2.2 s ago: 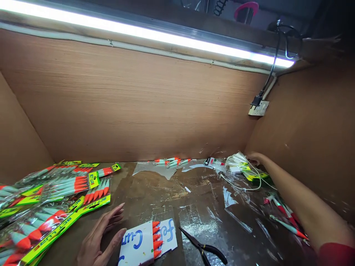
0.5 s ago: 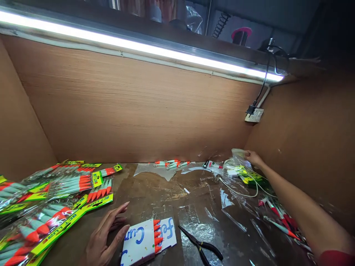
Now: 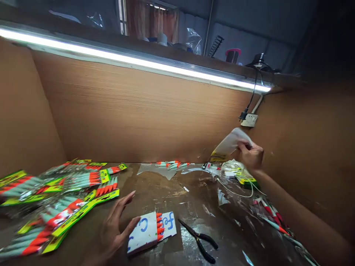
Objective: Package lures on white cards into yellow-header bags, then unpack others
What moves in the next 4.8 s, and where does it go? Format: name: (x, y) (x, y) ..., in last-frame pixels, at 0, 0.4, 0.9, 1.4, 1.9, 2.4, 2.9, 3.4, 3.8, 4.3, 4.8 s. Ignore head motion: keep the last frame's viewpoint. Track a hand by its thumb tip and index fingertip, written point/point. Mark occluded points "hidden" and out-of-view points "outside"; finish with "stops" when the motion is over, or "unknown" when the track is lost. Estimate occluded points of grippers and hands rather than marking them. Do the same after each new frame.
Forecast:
white card sleeve with blue lettering: (151, 230) (151, 230) (153, 232) (144, 257) (154, 251) (154, 254) (153, 254) (180, 250) (180, 246) (179, 254) (176, 260)
bunch of five orange-tipped lures: (159, 226) (159, 226) (162, 229) (159, 232) (156, 236) (157, 236) (155, 238) (173, 240) (173, 245) (171, 256) (167, 263)
clear bag with yellow header: hidden hidden hidden (75, 262) outside outside outside outside outside outside outside
stack of empty yellow-header bags: (230, 145) (116, 241) outside outside stops
black needle-nose pliers: (199, 238) (199, 238) (199, 238) (199, 238) (199, 238) (212, 228) (221, 230) stops
left hand: (139, 217)/(136, 194) (113, 248)/(117, 234) (71, 250)/(76, 252) (99, 215)/(104, 225) (116, 230)/(123, 234) (117, 236)/(130, 228) (125, 232)/(135, 225) (120, 243)/(130, 230) (125, 254)/(124, 257) (129, 252)/(128, 253) (137, 258)/(141, 243)
right hand: (239, 144)/(238, 143) (144, 216)/(144, 215) (160, 252)/(152, 212) outside/(133, 244) outside/(146, 262) (207, 238)/(201, 218) outside/(160, 254) outside/(186, 241) (199, 261)/(192, 227) (199, 264)/(190, 232) unknown

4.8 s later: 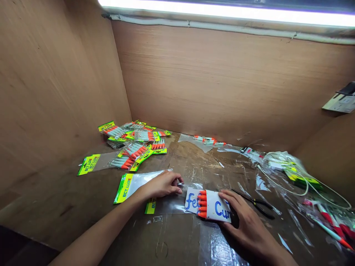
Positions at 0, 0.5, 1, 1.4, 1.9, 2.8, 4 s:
white card sleeve with blue lettering: (211, 205) (208, 207) (212, 207) (212, 205) (214, 204) (210, 209) (202, 203)
bunch of five orange-tipped lures: (203, 204) (200, 207) (204, 205) (204, 204) (208, 204) (198, 210) (193, 201)
clear bag with yellow header: (169, 203) (170, 200) (172, 199) (174, 195) (176, 195) (178, 200) (179, 198)
left hand: (182, 192)/(183, 185) (194, 220)/(195, 197) (198, 210)/(203, 189) (199, 195)/(205, 192) (196, 193)/(196, 198) (208, 197)/(212, 188) (192, 228)/(196, 188)

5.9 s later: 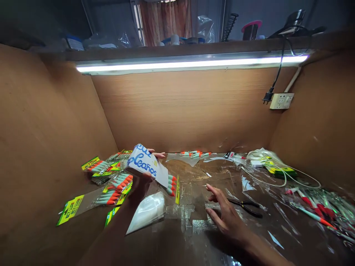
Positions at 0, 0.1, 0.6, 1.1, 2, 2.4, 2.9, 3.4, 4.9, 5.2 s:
white card sleeve with blue lettering: (148, 164) (142, 167) (169, 198) (151, 185) (176, 173) (174, 176) (195, 173) stops
bunch of five orange-tipped lures: (170, 185) (165, 191) (171, 240) (156, 215) (171, 218) (171, 220) (171, 220) (178, 197) (173, 195) (168, 189)
clear bag with yellow header: (165, 183) (160, 188) (171, 236) (156, 211) (171, 218) (170, 220) (170, 221) (177, 198) (172, 200) (169, 195)
left hand: (144, 171)/(156, 156) (137, 171)/(151, 155) (157, 184)/(182, 184) (147, 198)/(166, 176) (155, 185)/(178, 178) (159, 187)/(181, 182) (158, 185)/(178, 176) (186, 212)/(189, 193) (181, 195)/(180, 196) (174, 188)/(174, 189)
right hand: (211, 210)/(208, 187) (211, 211)/(207, 189) (181, 183)/(179, 174) (177, 172)/(177, 153) (183, 164)/(186, 152) (181, 167)/(181, 153) (180, 179)/(179, 176) (178, 173)/(180, 178) (178, 184)/(181, 184) (177, 179)/(177, 174)

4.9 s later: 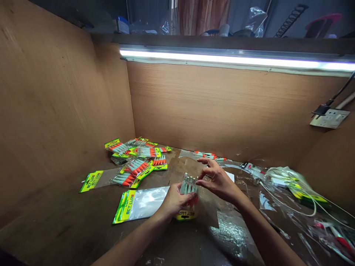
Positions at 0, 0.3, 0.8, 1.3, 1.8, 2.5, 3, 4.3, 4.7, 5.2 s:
bunch of five orange-tipped lures: (189, 191) (184, 184) (188, 182) (187, 183) (192, 196) (201, 216) (206, 214) (190, 214) (190, 221) (198, 217)
clear bag with yellow header: (188, 196) (184, 189) (188, 186) (188, 185) (191, 199) (199, 221) (204, 219) (189, 217) (189, 225) (198, 222)
left hand: (198, 193)/(195, 194) (191, 184)/(189, 185) (187, 180)/(186, 180) (185, 177)/(184, 179) (192, 190)/(185, 190) (198, 206)/(196, 201) (205, 213)/(198, 206) (192, 189)/(194, 197) (193, 192)/(198, 198) (190, 181)/(195, 184)
right hand: (197, 181)/(200, 182) (195, 176)/(194, 171) (194, 179)/(195, 179) (193, 178)/(195, 179) (203, 169)/(202, 158) (209, 179)/(207, 174) (211, 181)/(209, 177) (193, 188)/(189, 187) (199, 176)/(196, 181) (276, 176)/(269, 174)

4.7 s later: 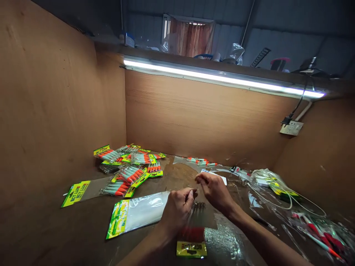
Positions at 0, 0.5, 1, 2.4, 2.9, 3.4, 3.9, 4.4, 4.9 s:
white card sleeve with blue lettering: (216, 177) (216, 177) (216, 177) (216, 177) (216, 177) (216, 177) (214, 179) (192, 201) (192, 204)
bunch of five orange-tipped lures: (194, 222) (201, 218) (207, 231) (208, 249) (210, 251) outside (174, 189) hidden hidden
clear bag with yellow header: (194, 225) (201, 223) (207, 237) (208, 259) (211, 264) outside (176, 195) hidden hidden
left hand: (196, 192)/(200, 198) (191, 183)/(195, 186) (204, 196)/(204, 196) (207, 239)/(209, 217) (200, 256)/(207, 229) (212, 250)/(214, 237) (166, 185)/(166, 169) (190, 217)/(190, 181) (182, 221)/(189, 191)
right hand: (200, 178)/(197, 183) (263, 174)/(257, 173) (213, 205)/(210, 208) (213, 221)/(206, 217) (224, 232)/(213, 239) (227, 201)/(220, 190) (228, 193)/(223, 178) (208, 180)/(208, 183) (216, 163)/(214, 162)

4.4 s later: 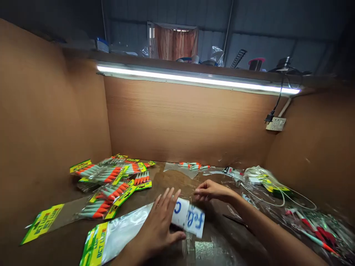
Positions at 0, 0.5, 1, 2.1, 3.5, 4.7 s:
white card sleeve with blue lettering: (182, 215) (183, 221) (182, 212) (183, 212) (185, 208) (183, 211)
single orange-tipped lure: hidden hidden (209, 184) (189, 215) (186, 217) (188, 218)
single orange-tipped lure: hidden hidden (194, 161) (193, 163) hidden (187, 210)
left hand: (181, 234)/(179, 192) (173, 239)/(179, 203) (175, 227)/(176, 199) (176, 230)/(176, 199) (176, 232)/(173, 197) (173, 227)/(176, 199)
right hand: (200, 187)/(201, 191) (209, 166)/(207, 166) (213, 186)/(207, 184) (197, 167)/(194, 168) unknown

